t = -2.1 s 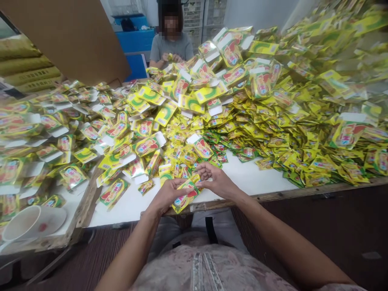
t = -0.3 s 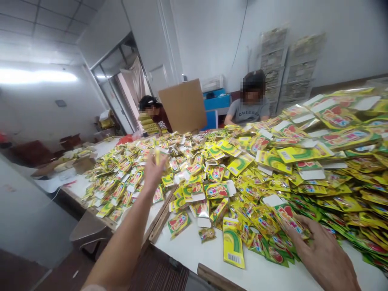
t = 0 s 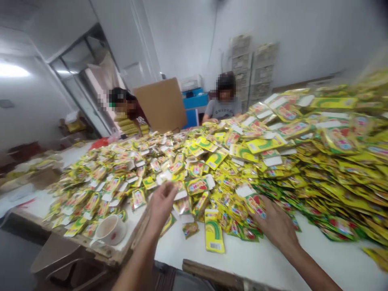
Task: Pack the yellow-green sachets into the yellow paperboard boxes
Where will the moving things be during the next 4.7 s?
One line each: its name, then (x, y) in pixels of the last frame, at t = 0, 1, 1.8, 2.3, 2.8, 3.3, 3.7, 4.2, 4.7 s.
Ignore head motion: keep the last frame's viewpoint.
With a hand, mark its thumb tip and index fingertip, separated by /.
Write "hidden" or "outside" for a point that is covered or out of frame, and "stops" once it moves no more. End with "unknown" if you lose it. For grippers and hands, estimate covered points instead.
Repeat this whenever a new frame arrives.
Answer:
yellow paperboard box: (255, 204) (227, 243) (237, 249) (241, 243) (243, 244) (246, 245) (238, 242) (239, 247) (238, 247)
yellow-green sachet: hidden (252, 223) (250, 231) hidden hidden hidden hidden hidden hidden
green-edged sachet: hidden hidden hidden (281, 236) (278, 252) (280, 251) (280, 251) (274, 234) (260, 236)
yellow sachet: hidden hidden hidden hidden hidden hidden (296, 228) (308, 237) (308, 237)
right hand: (253, 207)/(258, 194) (250, 222)/(250, 220) (247, 236)/(245, 220) (284, 222)/(285, 223) (284, 246)/(284, 239) (317, 206)/(314, 207) (305, 231)/(301, 225) (271, 234)/(288, 251) (261, 240)/(278, 246)

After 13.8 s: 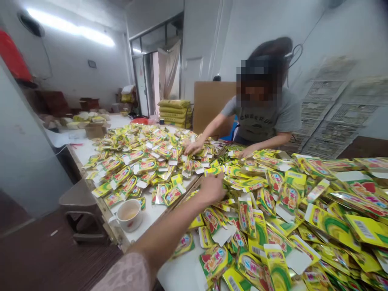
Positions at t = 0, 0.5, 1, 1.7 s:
left hand: (225, 192)/(221, 176) (176, 182)/(176, 172) (121, 164)/(108, 149) (129, 181)/(113, 174)

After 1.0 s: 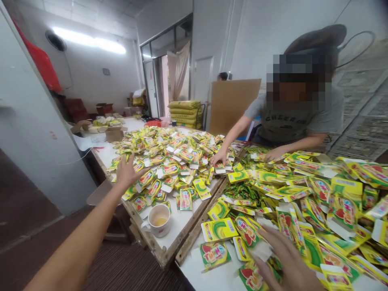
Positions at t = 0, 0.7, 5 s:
left hand: (148, 169)/(135, 154) (154, 186)/(137, 178) outside

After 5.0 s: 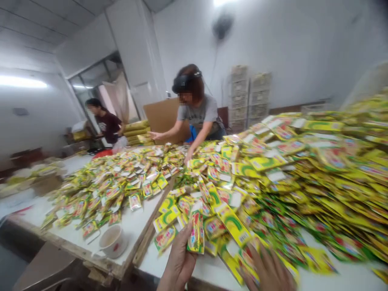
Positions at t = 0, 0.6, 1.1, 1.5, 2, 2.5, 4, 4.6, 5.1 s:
yellow paperboard box: (196, 232) (258, 272) (266, 269) (265, 281) (265, 286) (263, 279) (252, 274) (252, 274) (256, 267)
yellow sachet: hidden (307, 254) (285, 245) (284, 256) (274, 261) hidden hidden hidden hidden
left hand: (191, 221)/(194, 219) (265, 266)/(256, 256) (267, 259)/(264, 252) (270, 268)/(265, 258) (276, 271)/(267, 263) (273, 266)/(267, 259) (261, 259)/(258, 254) (262, 258)/(260, 255) (266, 273)/(263, 261)
right hand: (243, 264)/(245, 242) (302, 254)/(299, 252) (293, 250)/(297, 258) (284, 259)/(307, 276) (276, 266)/(283, 272) (271, 264)/(278, 275) (275, 261)/(268, 254) (264, 256)/(257, 239) (258, 257)/(258, 229)

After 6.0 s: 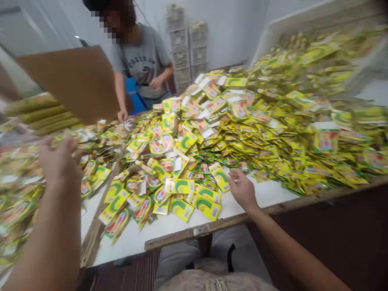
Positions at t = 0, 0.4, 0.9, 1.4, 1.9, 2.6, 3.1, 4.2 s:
yellow paperboard box: (220, 177) (226, 174) (195, 191) (197, 202) (198, 213) (204, 214) (203, 212) (198, 215)
green-edged sachet: hidden hidden hidden (220, 179) (207, 189) hidden hidden hidden
left hand: (77, 130)/(69, 131) (196, 187)/(194, 188) (194, 186)/(187, 182) (199, 196)/(196, 187) (203, 202)/(202, 196) (207, 201)/(203, 196) (205, 199)/(201, 194) (203, 203)/(199, 194)
right hand: (225, 174)/(228, 170) (222, 178)/(223, 172) (226, 184)/(216, 174) (228, 188)/(221, 184) (206, 191)/(206, 192) (259, 182)/(255, 173) (216, 187)/(212, 178) (212, 193)/(220, 199)

